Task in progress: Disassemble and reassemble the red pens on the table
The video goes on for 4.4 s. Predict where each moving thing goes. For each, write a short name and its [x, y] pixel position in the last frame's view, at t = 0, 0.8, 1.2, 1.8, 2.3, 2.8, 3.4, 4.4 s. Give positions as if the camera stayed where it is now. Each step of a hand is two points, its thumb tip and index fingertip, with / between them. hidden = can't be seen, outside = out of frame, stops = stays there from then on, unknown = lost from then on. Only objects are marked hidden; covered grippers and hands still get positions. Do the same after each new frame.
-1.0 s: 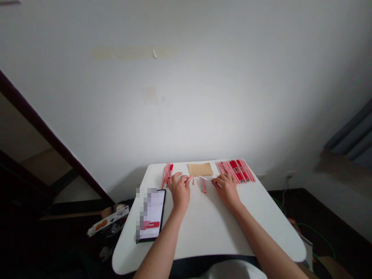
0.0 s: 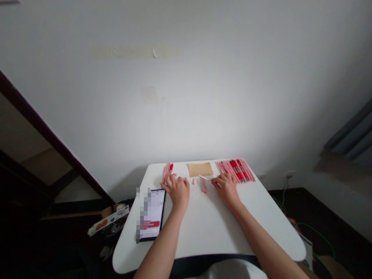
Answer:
left hand: [185, 180]/[183, 182] [190, 181]/[189, 178] [192, 181]/[193, 178] [189, 180]/[189, 180] [189, 183]/[189, 184] [190, 183]/[190, 185] [191, 184]/[191, 184] [196, 183]/[197, 183]

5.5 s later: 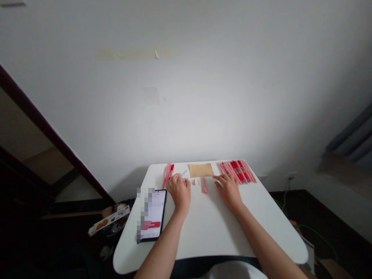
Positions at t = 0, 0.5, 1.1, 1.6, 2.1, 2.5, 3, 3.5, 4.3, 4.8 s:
small whitish pen insert: [199, 183] [199, 183] [199, 183] [199, 183] [199, 183] [199, 183] [199, 183] [200, 182] [205, 178] hidden
left hand: [185, 181]/[186, 181] [188, 185]/[188, 184] [189, 185]/[188, 184] [186, 181]/[184, 179] [182, 183]/[184, 181] [183, 183]/[185, 181] [183, 183]/[185, 181] [184, 183]/[185, 181] [185, 181]/[185, 179] [195, 185]/[196, 183]
right hand: [217, 181]/[213, 177] [217, 181]/[213, 178] [216, 182]/[213, 178] [216, 183]/[210, 179] [213, 185]/[208, 185] [213, 185]/[209, 185] [206, 182]/[203, 180] [203, 184]/[198, 181] [208, 179]/[205, 178] [211, 183]/[209, 182]

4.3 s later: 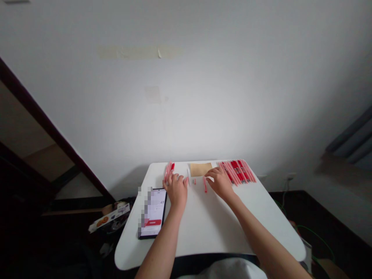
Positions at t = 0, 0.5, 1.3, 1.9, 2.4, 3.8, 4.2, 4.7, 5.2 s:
translucent pink pen barrel: [187, 181] hidden hidden [196, 179] stops
left hand: [185, 180]/[185, 178] [195, 184]/[195, 182] [195, 181]/[195, 181] [199, 182]/[200, 181] [199, 183]/[201, 183] stops

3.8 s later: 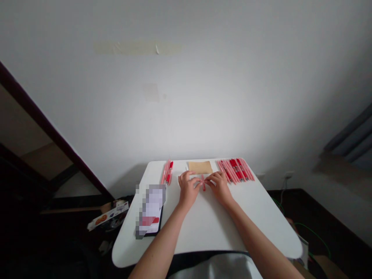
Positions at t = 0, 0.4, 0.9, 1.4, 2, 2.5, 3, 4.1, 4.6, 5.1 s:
red pen grip section: [203, 185] [203, 185] [203, 185] [203, 185] [204, 186] [203, 185] [205, 181] [204, 179] [203, 180] [205, 177]
left hand: [201, 183]/[201, 182] [201, 184]/[202, 182] [202, 183]/[202, 181] [201, 182]/[202, 182] [194, 179]/[194, 178] [194, 180]/[195, 179] [194, 179]/[194, 178] [198, 181]/[198, 180] [198, 182]/[197, 181] [195, 182]/[194, 178]

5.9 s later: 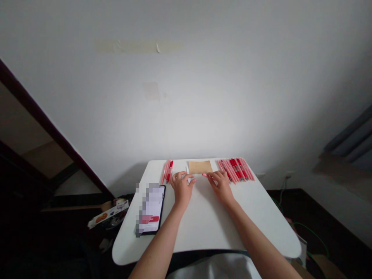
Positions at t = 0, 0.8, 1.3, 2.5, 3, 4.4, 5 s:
white pen refill: [187, 168] [187, 168] [187, 168] [187, 168] [187, 168] [188, 171] [195, 175]
red pen grip section: [206, 175] [204, 182] stops
translucent pink pen barrel: [194, 176] [188, 178] [188, 178] hidden hidden hidden [172, 185]
left hand: [194, 180]/[192, 178] [192, 181]/[191, 179] [192, 181]/[191, 179] [199, 181]/[200, 182] [190, 180]/[192, 179] [189, 180]/[193, 179] [191, 178]/[196, 176]

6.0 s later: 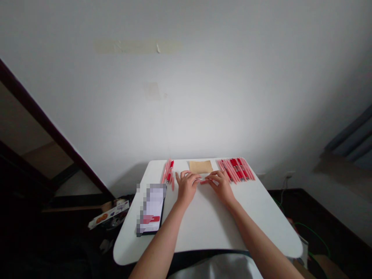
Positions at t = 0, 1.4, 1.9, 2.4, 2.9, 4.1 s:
white pen refill: [201, 177] [201, 178] [201, 179] [202, 179] [203, 178] [213, 177]
left hand: [199, 181]/[201, 178] [194, 179]/[195, 177] [195, 179]/[196, 179] [197, 180]/[198, 180] [198, 181]/[198, 178] [174, 179]/[174, 176]
right hand: [208, 179]/[206, 179] [209, 179]/[207, 179] [213, 178]/[208, 175] [208, 181]/[207, 179] [211, 177]/[210, 177] [218, 173]/[217, 173]

